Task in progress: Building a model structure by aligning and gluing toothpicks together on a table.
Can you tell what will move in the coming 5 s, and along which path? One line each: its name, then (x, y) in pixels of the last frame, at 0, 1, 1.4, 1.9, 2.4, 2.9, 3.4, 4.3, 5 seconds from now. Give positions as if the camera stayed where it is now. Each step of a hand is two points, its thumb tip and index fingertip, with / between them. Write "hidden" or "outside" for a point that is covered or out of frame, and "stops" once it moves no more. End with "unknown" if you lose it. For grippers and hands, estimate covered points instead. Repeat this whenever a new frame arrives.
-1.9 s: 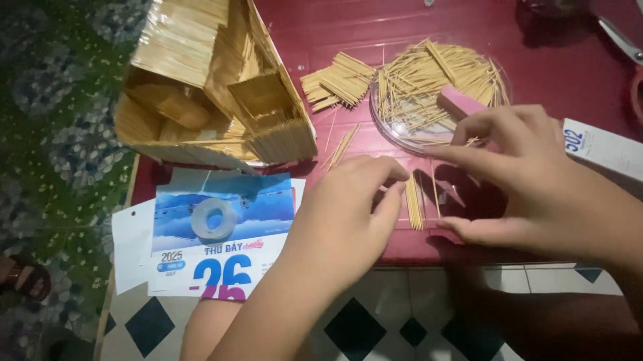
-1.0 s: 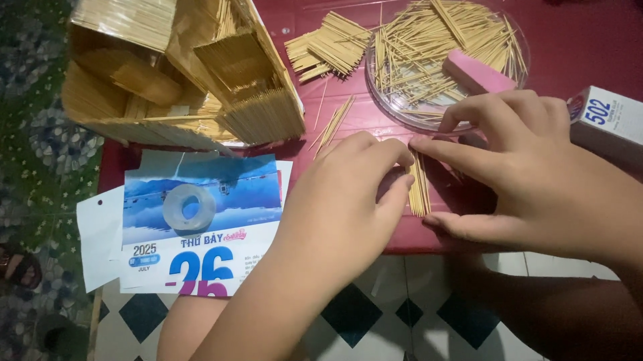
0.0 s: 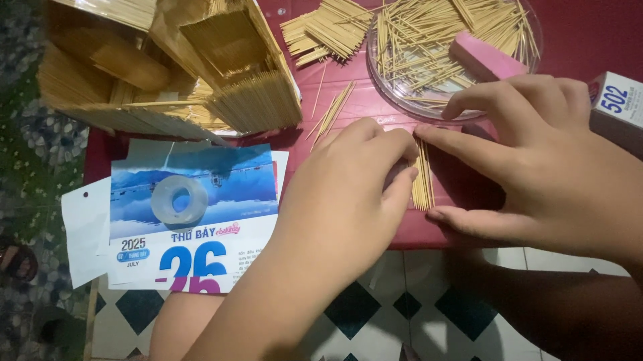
left hand: (407, 169)/(408, 163) (407, 170)/(406, 166) (404, 166)/(407, 163) (407, 167)/(406, 166) (408, 168)/(415, 160) (424, 169)/(411, 158) (423, 169)/(414, 156) (424, 170)/(418, 150) (421, 165)/(419, 152)
right hand: (438, 218)/(418, 133) (432, 221)/(416, 125) (443, 213)/(417, 141) (438, 215)/(423, 139) (439, 216)/(425, 138) stops

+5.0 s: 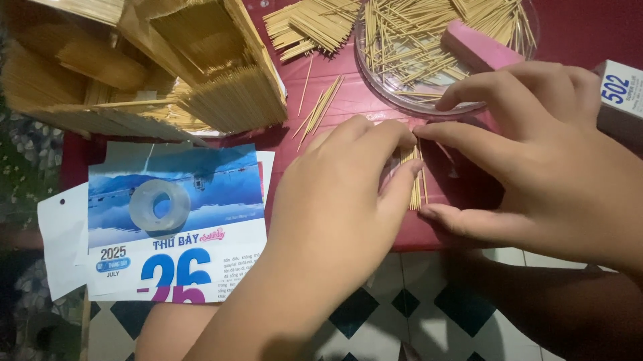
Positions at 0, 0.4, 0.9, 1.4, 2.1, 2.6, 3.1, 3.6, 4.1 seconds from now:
pink sanding block: (481, 48) (481, 48) (481, 48) (481, 48) (481, 48) (481, 48) (480, 48) (490, 29) outside
left hand: (410, 164)/(409, 150) (397, 160)/(407, 148) (400, 163)/(413, 136) (406, 163)/(411, 134) (409, 169)/(414, 135) (408, 168)/(413, 137) (376, 112)/(385, 103) (414, 69)/(405, 93) (427, 26)/(427, 31)
right hand: (431, 216)/(420, 132) (431, 217)/(420, 131) (438, 213)/(419, 132) (439, 210)/(424, 125) (428, 210)/(425, 134) (430, 209)/(427, 134) (493, 90)/(498, 56) (495, 55)/(515, 38) outside

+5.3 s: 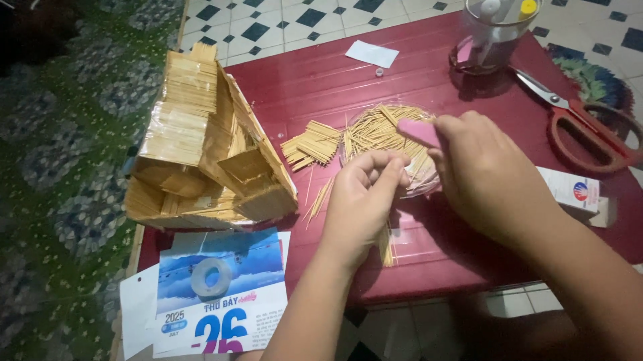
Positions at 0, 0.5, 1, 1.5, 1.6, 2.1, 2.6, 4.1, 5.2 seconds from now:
pink sanding block: (423, 132) (413, 148) (410, 153) (406, 158) (424, 133) (412, 155) (412, 141) (418, 136) (430, 129)
left hand: (400, 162)/(409, 161) (398, 159)/(408, 168) (399, 167)/(408, 166) (392, 165)/(403, 162) (388, 162)/(398, 164) (398, 161)/(408, 164) (394, 169)/(394, 181) (377, 162)/(388, 162) (382, 160)/(392, 161)
right hand: (437, 153)/(439, 130) (439, 164)/(438, 153) (440, 168)/(430, 153) (439, 171)/(424, 150) (442, 150)/(441, 131) (420, 171)/(421, 139) (432, 167)/(427, 145) (428, 161)/(430, 131) (446, 129)/(437, 164)

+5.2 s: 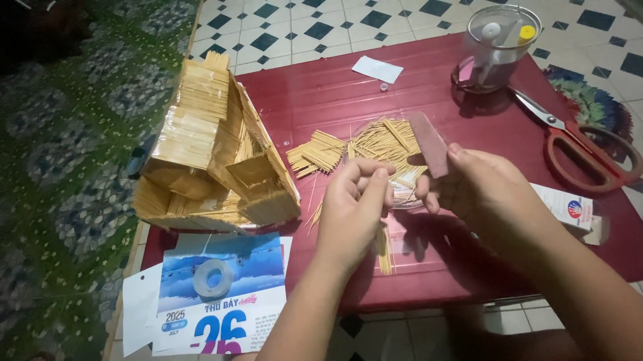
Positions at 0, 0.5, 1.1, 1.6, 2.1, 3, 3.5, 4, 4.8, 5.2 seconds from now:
pink sanding block: (430, 144) (421, 144) (436, 130) (409, 152) (413, 148) (409, 153) (398, 166) (412, 149) (419, 143) (398, 163)
left hand: (383, 171)/(393, 173) (397, 178)/(406, 181) (395, 177)/(404, 183) (393, 177)/(399, 186) (387, 172)/(396, 178) (377, 160)/(377, 165) (387, 172)/(400, 177) (394, 186)/(407, 180) (390, 174)/(400, 186) (392, 173)/(407, 162)
right hand: (445, 145)/(436, 178) (428, 168)/(434, 139) (446, 153)/(446, 129) (425, 176)/(417, 152) (429, 177)/(423, 144) (417, 169)/(407, 163) (421, 183)/(414, 149) (425, 168)/(397, 142) (437, 164)/(437, 149) (421, 177)/(420, 159)

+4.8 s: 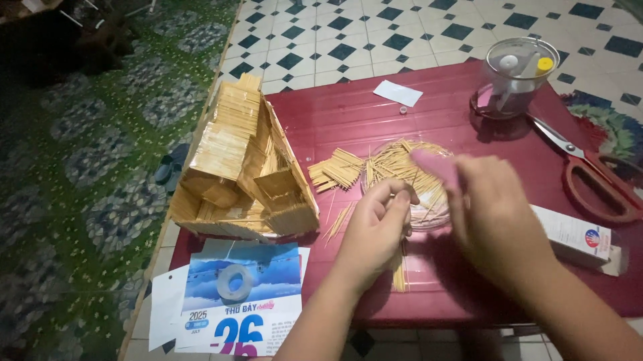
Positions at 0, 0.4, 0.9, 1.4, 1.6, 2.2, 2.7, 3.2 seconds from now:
pink sanding block: (436, 166) (416, 184) (470, 145) (426, 186) (433, 179) (447, 163) (435, 175) (438, 190)
left hand: (408, 194)/(416, 206) (409, 193)/(424, 183) (406, 189)/(417, 198) (403, 182)/(399, 188) (395, 177)/(393, 185) (394, 182)/(407, 195) (397, 183)/(407, 191) (404, 193)/(412, 192)
right hand: (453, 187)/(454, 173) (438, 199)/(437, 182) (476, 167)/(476, 157) (434, 199)/(418, 194) (442, 195)/(435, 191) (462, 188)/(458, 171) (449, 198)/(456, 182) (426, 217)/(413, 175)

